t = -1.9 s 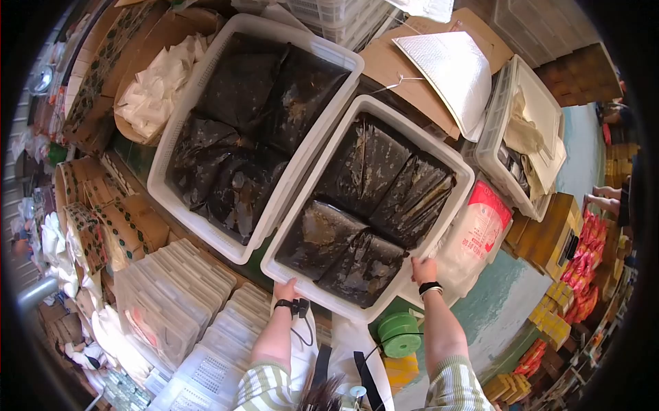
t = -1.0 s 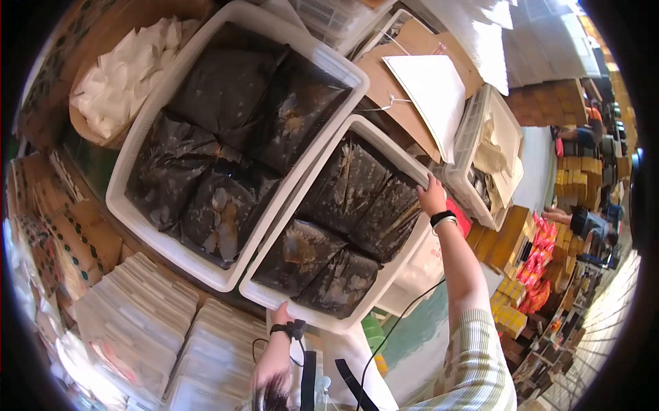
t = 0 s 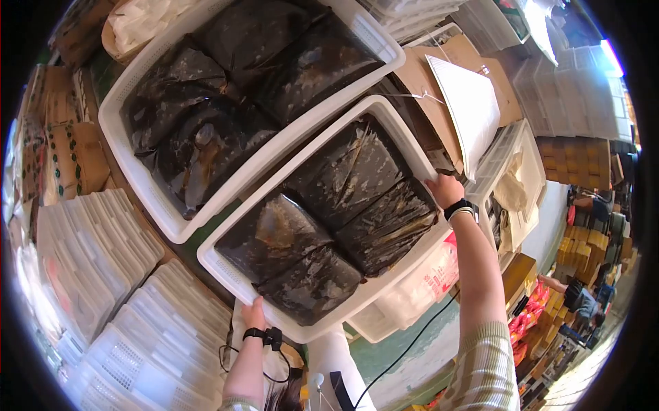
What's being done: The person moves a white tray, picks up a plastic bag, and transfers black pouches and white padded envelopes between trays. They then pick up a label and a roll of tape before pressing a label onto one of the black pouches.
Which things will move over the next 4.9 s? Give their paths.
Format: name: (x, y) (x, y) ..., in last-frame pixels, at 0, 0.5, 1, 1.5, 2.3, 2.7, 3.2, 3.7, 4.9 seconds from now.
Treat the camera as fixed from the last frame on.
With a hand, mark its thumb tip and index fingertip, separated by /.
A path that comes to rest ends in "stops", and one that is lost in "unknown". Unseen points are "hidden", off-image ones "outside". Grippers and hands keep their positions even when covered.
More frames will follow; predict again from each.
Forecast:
white perforated plastic tray: (324, 224) (331, 263) (336, 275) (352, 302) (352, 284) (352, 286) (352, 285) (350, 290) (375, 320)
black pouch: (345, 173) (369, 222) (372, 230) (381, 250) (384, 237) (383, 236) (383, 239) (381, 246) (390, 259)
black pouch: (388, 228) (390, 280) (395, 292) (418, 307) (411, 294) (411, 289) (409, 293) (411, 292) (431, 246)
black pouch: (312, 285) (303, 315) (299, 326) (318, 349) (316, 335) (314, 332) (316, 329) (318, 330) (329, 342)
black pouch: (271, 238) (280, 258) (278, 263) (291, 290) (294, 273) (290, 270) (293, 271) (288, 282) (304, 338)
left hand: (259, 296)/(257, 296) (252, 312)/(249, 312) (241, 316)/(239, 318) (260, 339)/(259, 342) (256, 329)/(256, 331) (255, 329)/(256, 332) (256, 328)/(254, 333) (335, 391)/(314, 370) (326, 392)/(323, 389)
right hand: (425, 180)/(439, 186) (437, 250)/(447, 256) (446, 254)/(457, 259) (464, 260)/(478, 260) (459, 256)/(469, 260) (397, 359)/(398, 338) (380, 359)/(381, 353) (378, 360)/(377, 355) (390, 350)/(387, 346)

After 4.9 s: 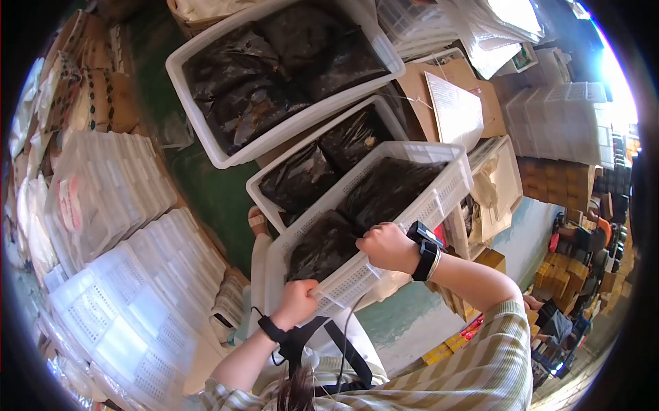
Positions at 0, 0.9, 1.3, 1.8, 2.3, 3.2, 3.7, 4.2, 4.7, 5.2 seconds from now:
white perforated plastic tray: (366, 226) (364, 207) (361, 205) (357, 193) (354, 190) (358, 204) (362, 205) (348, 221) stops
black pouch: (379, 185) (371, 166) (372, 156) (362, 139) hidden hidden hidden hidden hidden hidden
black pouch: (407, 190) (400, 175) (400, 168) (394, 150) (387, 152) (375, 141) (370, 136) (367, 137) (370, 134) (369, 141)
black pouch: (327, 255) (317, 210) (319, 203) (298, 200) (281, 196) (279, 201) (275, 199) (291, 169) (291, 169) (286, 163)
black pouch: (314, 236) (305, 200) (309, 182) (307, 151) hidden hidden hidden hidden hidden hidden
left hand: (322, 292)/(320, 291) (335, 231)/(341, 228) (316, 236)/(324, 226) (345, 228)/(363, 189) (330, 177)/(333, 158) (339, 188)/(327, 153) (339, 182)/(323, 144) (332, 182)/(317, 144) (340, 182)/(321, 145) (300, 208)/(295, 169)
right hand: (375, 252)/(373, 249) (351, 228)/(351, 225) (347, 225)/(350, 222) (336, 210)/(336, 204) (332, 202)/(338, 199) (348, 222)/(352, 221) (348, 224)/(353, 222) (375, 186)/(357, 149) (368, 156)/(347, 126) (371, 159)/(353, 133)

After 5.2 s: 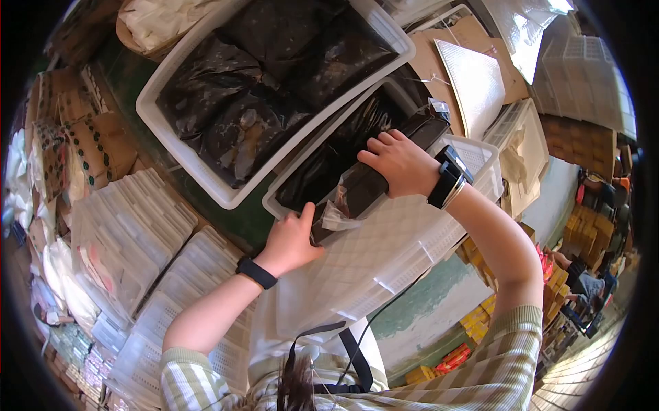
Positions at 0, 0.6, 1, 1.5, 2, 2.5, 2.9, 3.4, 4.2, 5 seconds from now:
white perforated plastic tray: (373, 247) (373, 247) (373, 247) (373, 247) (373, 247) (373, 247) (373, 247) (373, 247) (391, 241) (397, 238)
black pouch: (386, 164) (399, 171) (397, 169) (396, 170) (398, 171) (397, 174) (395, 172) (397, 168) (372, 147) (360, 151)
black pouch: (293, 238) (283, 221) (280, 199) (290, 196) (303, 165) (310, 161) (315, 167) (316, 192) stops
left hand: (320, 252)/(308, 209) (302, 232)/(291, 196) (297, 207)/(286, 180) (290, 224)/(282, 192) (326, 170)/(313, 143) (344, 155)/(332, 131) (329, 190)/(335, 163) (355, 221)/(339, 184) (358, 173)/(331, 133) (360, 176)/(367, 147)
right hand: (391, 184)/(366, 158) (397, 189)/(375, 168) (392, 186)/(367, 165) (393, 186)/(371, 166) (393, 183)/(372, 167) (394, 185)/(372, 168) (393, 183)/(373, 170) (391, 185)/(372, 169) (428, 224)/(432, 214) (416, 246)/(439, 238)

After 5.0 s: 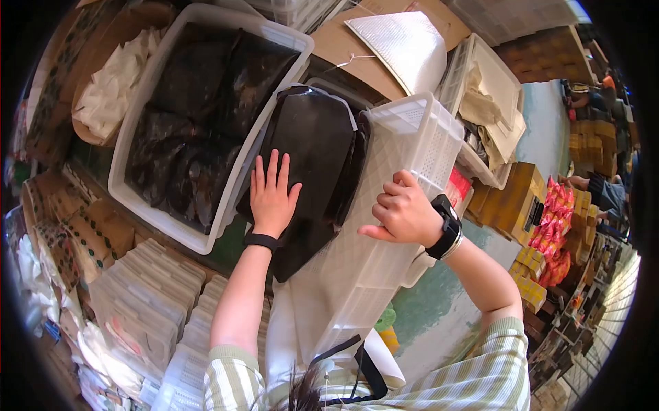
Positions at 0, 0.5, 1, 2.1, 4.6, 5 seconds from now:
white perforated plastic tray: (362, 231) (366, 237) (384, 249) (435, 299) (443, 266) (427, 312)
clear plastic bag with red print: (455, 192) (455, 192) (455, 192) (455, 192) (450, 222) (480, 287)
left hand: (296, 184)/(287, 155) (268, 260)/(255, 267) (315, 294)/(309, 289) (329, 307)/(323, 295) (371, 402)/(356, 394) (366, 405)/(353, 395)
right hand: (361, 234)/(391, 217) (383, 241)/(410, 235) (411, 253)/(428, 256) (505, 311)/(510, 322) (456, 251)/(453, 244) (495, 305)/(494, 297)

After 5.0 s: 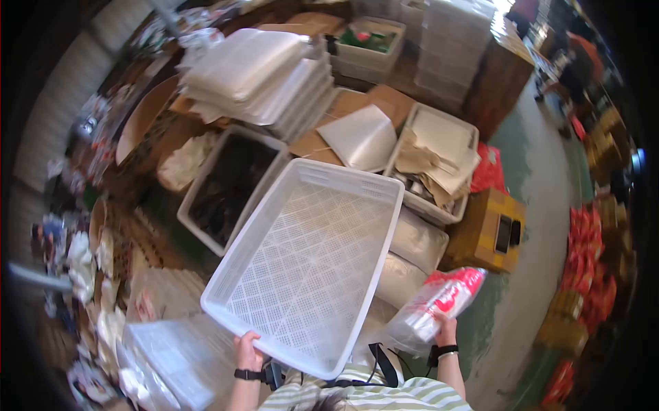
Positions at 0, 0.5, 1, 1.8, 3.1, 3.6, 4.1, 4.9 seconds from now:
white perforated plastic tray: (304, 265) (233, 288) (202, 207) (232, 191) (227, 179) stops
clear plastic bag with red print: (435, 308) (422, 296) (391, 287) (276, 248) (191, 228) (220, 191) stops
left hand: (256, 336)/(251, 323) (222, 359)/(210, 347) (172, 260)/(168, 257) (199, 243)/(194, 241) (167, 219)/(174, 217) (191, 221)/(197, 222) (276, 255)/(278, 254) (322, 259)/(316, 237)
right hand: (436, 315)/(437, 308) (426, 306)/(425, 302) (387, 298)/(385, 286) (250, 247)/(252, 245) (255, 261)/(257, 265) (306, 302)/(306, 304) (334, 270)/(346, 271) (330, 226)/(345, 230)

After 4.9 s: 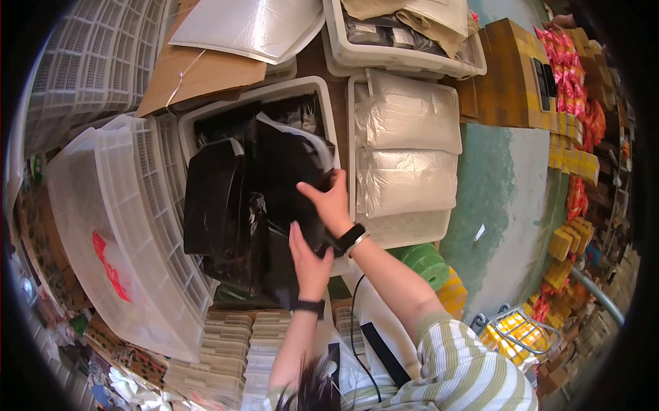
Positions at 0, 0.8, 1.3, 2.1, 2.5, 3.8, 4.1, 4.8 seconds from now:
black pouch: (293, 180) (282, 157) (293, 180) (333, 234) (331, 227) (337, 210) (335, 191) (310, 163)
left hand: (329, 249)/(295, 223) (307, 196)/(265, 173) (275, 220)/(301, 213) (312, 266)/(334, 270) (304, 264)/(324, 268) (335, 227)/(308, 211) (325, 195)/(309, 182) (287, 155)/(266, 162)
right hand: (302, 186)/(328, 170) (261, 149)/(291, 109) (286, 157)/(316, 132) (317, 219)/(347, 203) (345, 197)/(349, 190) (368, 192)/(371, 183) (365, 183)/(373, 170) (331, 151)/(354, 143)

